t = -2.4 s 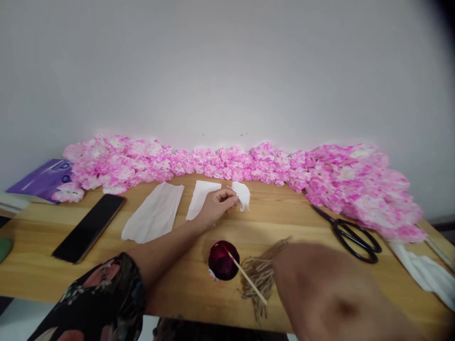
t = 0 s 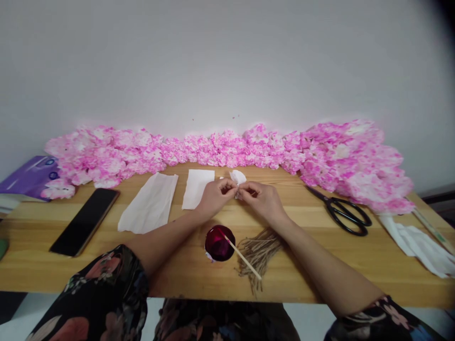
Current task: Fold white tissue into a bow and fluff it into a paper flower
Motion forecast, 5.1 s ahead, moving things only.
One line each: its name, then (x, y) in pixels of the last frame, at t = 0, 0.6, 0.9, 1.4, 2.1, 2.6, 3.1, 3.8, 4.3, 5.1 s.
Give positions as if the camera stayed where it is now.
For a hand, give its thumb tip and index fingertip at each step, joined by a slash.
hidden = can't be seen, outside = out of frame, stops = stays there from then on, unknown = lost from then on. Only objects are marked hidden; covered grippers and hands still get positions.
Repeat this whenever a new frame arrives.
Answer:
left hand: (236, 190)/(236, 192) (236, 190)/(236, 192) (236, 190)/(236, 193) (235, 191)/(237, 193) (235, 190)/(236, 193) (237, 189)/(236, 192) (230, 179)/(229, 183) (231, 182)/(228, 190) (234, 185)/(232, 192) (237, 189)/(239, 193)
right hand: (242, 192)/(237, 194) (242, 191)/(238, 194) (242, 192)/(238, 197) (243, 189)/(241, 195) (243, 192)/(239, 196) (244, 190)/(239, 195) (244, 190)/(239, 193) (243, 194)/(236, 191) (258, 226)/(259, 236) (242, 187)/(238, 188)

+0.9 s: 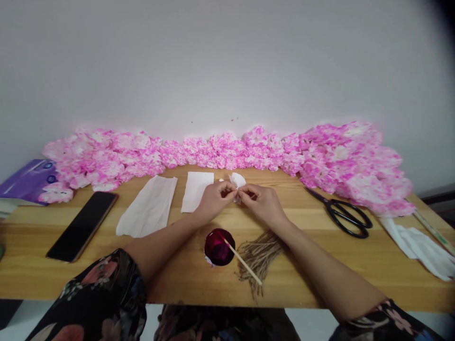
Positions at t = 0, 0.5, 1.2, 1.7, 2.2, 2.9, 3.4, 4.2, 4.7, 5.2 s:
left hand: (235, 193)/(236, 196) (234, 194)/(236, 196) (235, 193)/(235, 195) (236, 192)/(236, 195) (229, 182)/(228, 186) (230, 185)/(227, 193) (233, 188)/(231, 195) (236, 192)/(238, 196) stops
right hand: (241, 194)/(238, 199) (243, 192)/(240, 198) (242, 195)/(238, 199) (243, 193)/(239, 198) (243, 193)/(239, 196) (242, 196)/(235, 194) (257, 230)/(258, 240) (242, 190)/(237, 190) stops

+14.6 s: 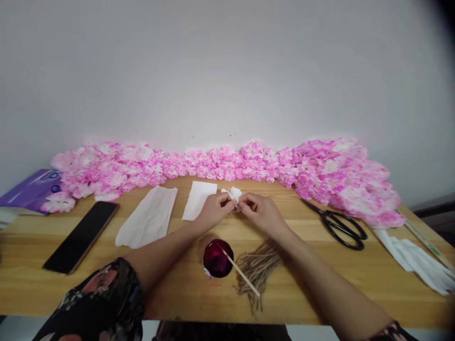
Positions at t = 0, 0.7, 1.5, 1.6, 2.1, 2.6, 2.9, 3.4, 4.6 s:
right hand: (241, 204)/(240, 209) (241, 202)/(244, 209) (243, 204)/(242, 208) (245, 202)/(244, 206) (243, 201)/(249, 211) (242, 204)/(243, 208) (244, 201)/(244, 205) (242, 204)/(244, 210) (243, 203)/(241, 196)

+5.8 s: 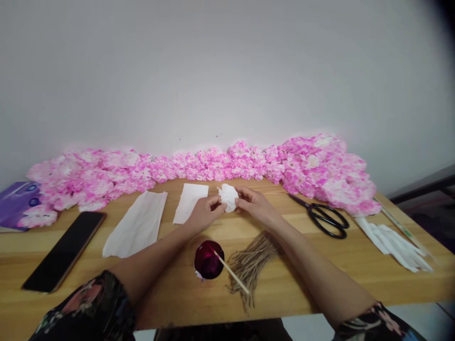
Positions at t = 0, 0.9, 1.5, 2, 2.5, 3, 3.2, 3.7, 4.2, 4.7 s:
white tissue paper flower: (228, 198) (233, 200) (228, 199) (225, 197) (226, 198) (223, 202) (223, 202) (227, 205) (224, 208) (229, 204)
left hand: (226, 205)/(222, 211) (222, 199)/(223, 194) (228, 205)/(227, 197) (224, 198)/(225, 190) (227, 200)/(228, 196) (230, 204)/(220, 201) (229, 204)/(223, 201) (226, 203)/(225, 202) (229, 209)/(223, 199) (226, 207)/(219, 203)
right hand: (233, 202)/(227, 191) (239, 202)/(232, 193) (238, 191)/(228, 186) (238, 198)/(231, 181) (233, 204)/(229, 200) (232, 203)/(227, 205) (235, 202)/(227, 204) (233, 204)/(225, 196) (230, 211)/(223, 206) (231, 205)/(227, 201)

